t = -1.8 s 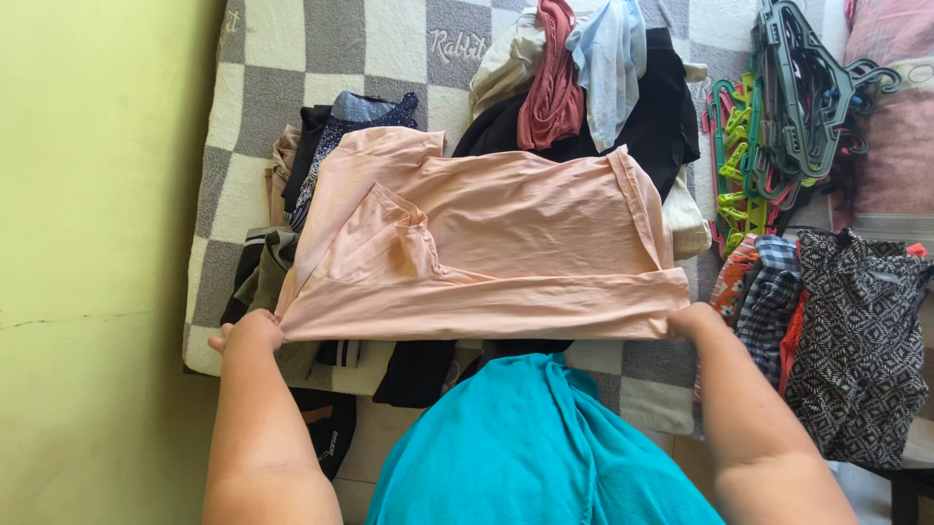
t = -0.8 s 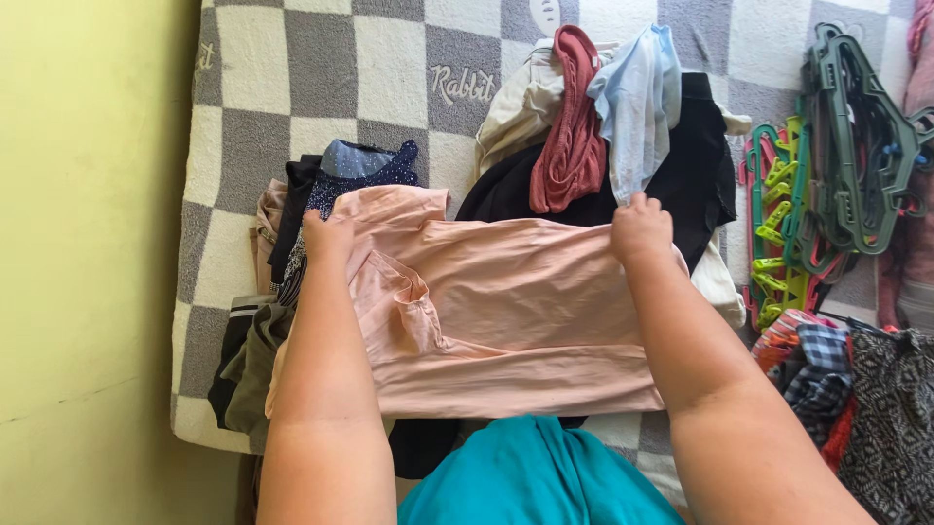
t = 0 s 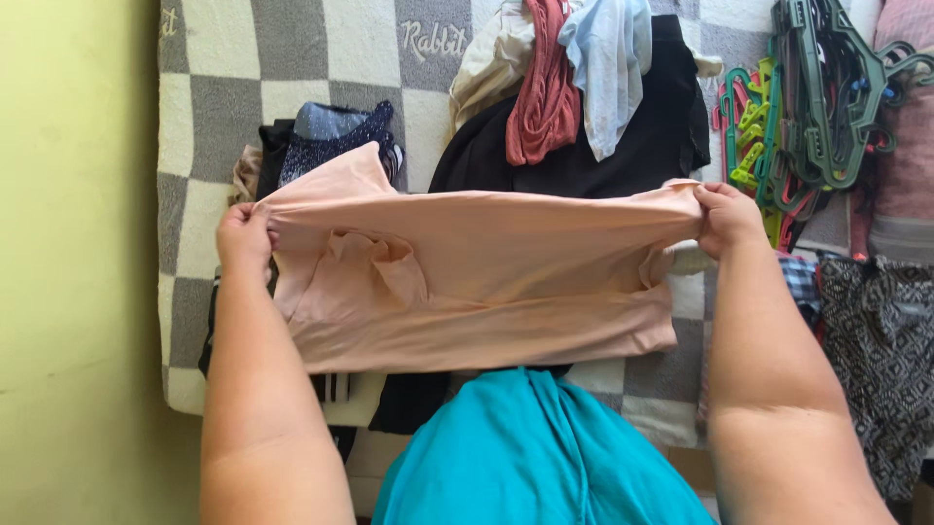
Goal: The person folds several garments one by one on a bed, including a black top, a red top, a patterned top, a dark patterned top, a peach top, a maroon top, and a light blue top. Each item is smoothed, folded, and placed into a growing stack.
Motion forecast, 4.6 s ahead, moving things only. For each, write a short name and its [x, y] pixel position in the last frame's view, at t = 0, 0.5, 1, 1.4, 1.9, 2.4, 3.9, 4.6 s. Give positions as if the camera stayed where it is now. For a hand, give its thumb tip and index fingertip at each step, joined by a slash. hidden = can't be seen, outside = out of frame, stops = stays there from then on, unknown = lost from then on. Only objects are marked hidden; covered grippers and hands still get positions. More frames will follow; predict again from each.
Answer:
peach printed T-shirt: [474, 274] [486, 279] [488, 284] [473, 294] [468, 300] [471, 302] [485, 305] [421, 315]
left hand: [264, 203]/[263, 212] [303, 314]/[298, 306] [320, 332]/[304, 327] [326, 324]/[299, 321] [323, 311]/[257, 288] [292, 276]/[264, 279] [409, 294]/[404, 281] [349, 304]/[346, 300]
right hand: [698, 183]/[697, 182] [712, 285]/[716, 270] [692, 300]/[682, 304] [650, 288]/[672, 287] [654, 281]/[671, 280] [655, 277]/[680, 288] [584, 294]/[590, 254] [487, 311]/[495, 289]

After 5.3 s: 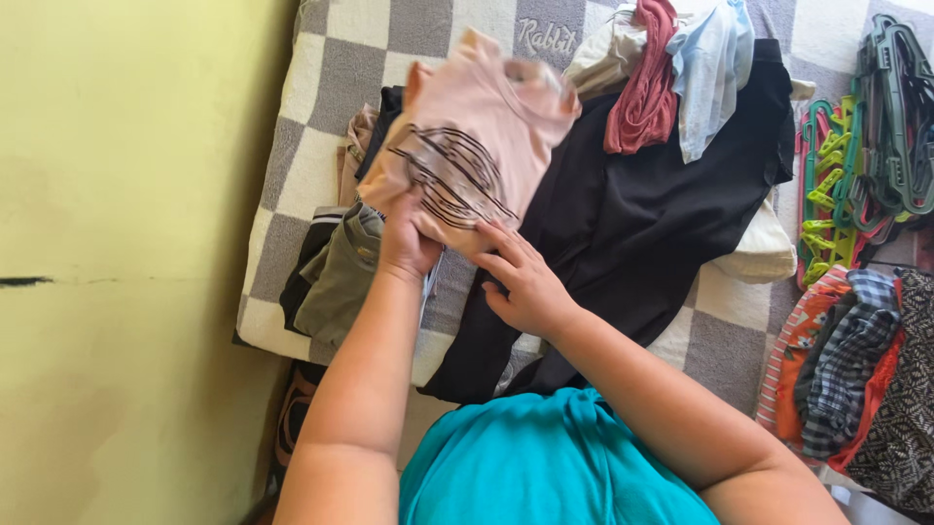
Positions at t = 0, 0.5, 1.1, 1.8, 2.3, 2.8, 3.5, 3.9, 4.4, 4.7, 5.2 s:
peach printed T-shirt: [467, 143] [428, 164] [423, 156] stops
small maroon garment: [642, 85] [642, 85] [642, 85] [642, 85] [599, 208] [555, 296] [506, 290] [522, 297] [511, 334] [519, 316] [522, 307]
light blue garment: [709, 73] [709, 73] [709, 73] [709, 73] [665, 176] [635, 209] stops
left hand: [419, 194]/[430, 180] [431, 238]/[433, 231] [461, 253]/[448, 241] [596, 169]/[600, 153] [583, 261]/[581, 254] [541, 285]/[545, 297] [405, 273]/[409, 276] [436, 344]/[436, 349] [429, 327]/[437, 326] [470, 284]/[480, 270] [526, 308]/[521, 296]
right hand: [491, 288]/[473, 258] [571, 294]/[565, 285] [597, 265]/[593, 262] [635, 175]/[654, 147] [611, 289]/[613, 288] [587, 328]/[567, 321] [603, 271]/[602, 257] [617, 325]/[619, 322] [584, 328]/[595, 319] [568, 288]/[563, 271] [517, 331]/[526, 302]

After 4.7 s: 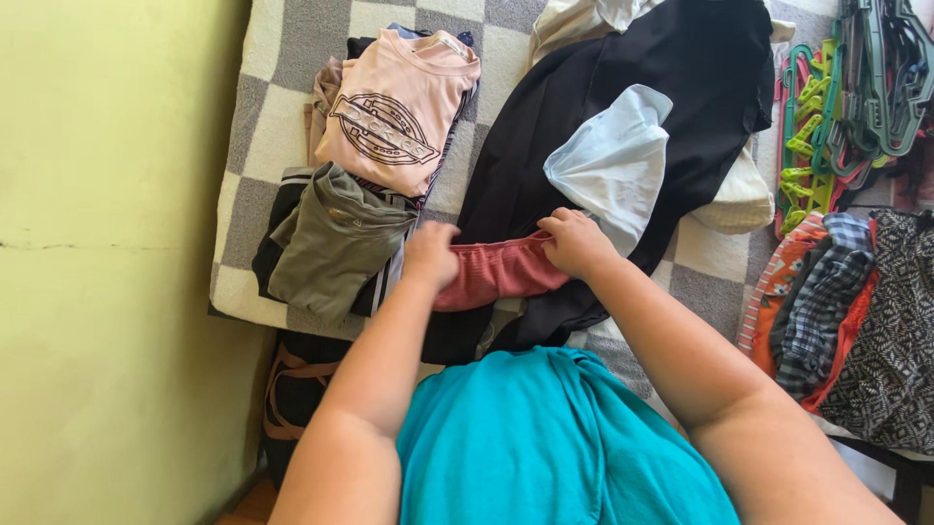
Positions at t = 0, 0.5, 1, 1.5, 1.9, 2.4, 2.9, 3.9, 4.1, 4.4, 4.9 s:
small maroon garment: [496, 271] [499, 263] [408, 162] [380, 110] stops
light blue garment: [614, 163] [614, 163] [614, 163] [610, 161] [560, 218] [615, 266] [702, 277] [709, 252] [731, 249] [710, 254] [699, 244]
left hand: [447, 245]/[457, 230] [504, 266]/[499, 256] [400, 164]/[408, 143] [474, 176]/[471, 168] [524, 213]/[540, 203] [595, 303]/[617, 239] [523, 308]/[522, 288] [542, 209]/[557, 177] [558, 228]/[571, 191] [567, 241]/[584, 212] [523, 219]/[523, 208]
right hand: [545, 244]/[540, 227] [495, 289]/[504, 260] [481, 157]/[475, 141] [590, 199]/[595, 193] [678, 188]/[612, 184] [636, 267]/[688, 192] [920, 221]/[911, 211] [924, 252]/[922, 243] outside [912, 250]/[903, 225] [903, 260]/[917, 247]

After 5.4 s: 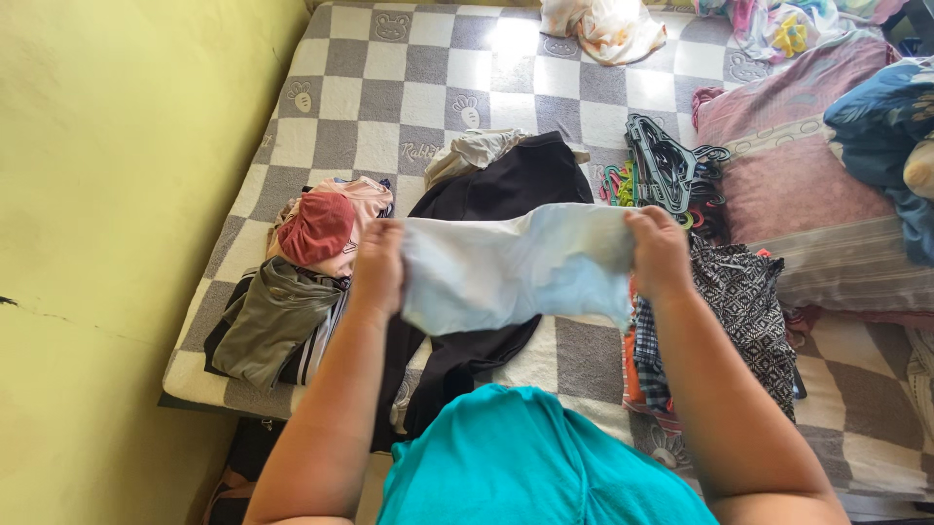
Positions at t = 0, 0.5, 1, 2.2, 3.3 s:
light blue garment: [514, 267] [513, 291] [538, 270] [715, 348] [743, 359]
left hand: [399, 219]/[402, 221] [492, 268]/[493, 214] [475, 279]/[489, 244] [686, 381]/[714, 329] [498, 365]/[497, 350]
right hand: [630, 210]/[625, 217] [529, 258]/[523, 236] [608, 227]/[613, 215] [736, 344]/[771, 308] [563, 311]/[570, 316]

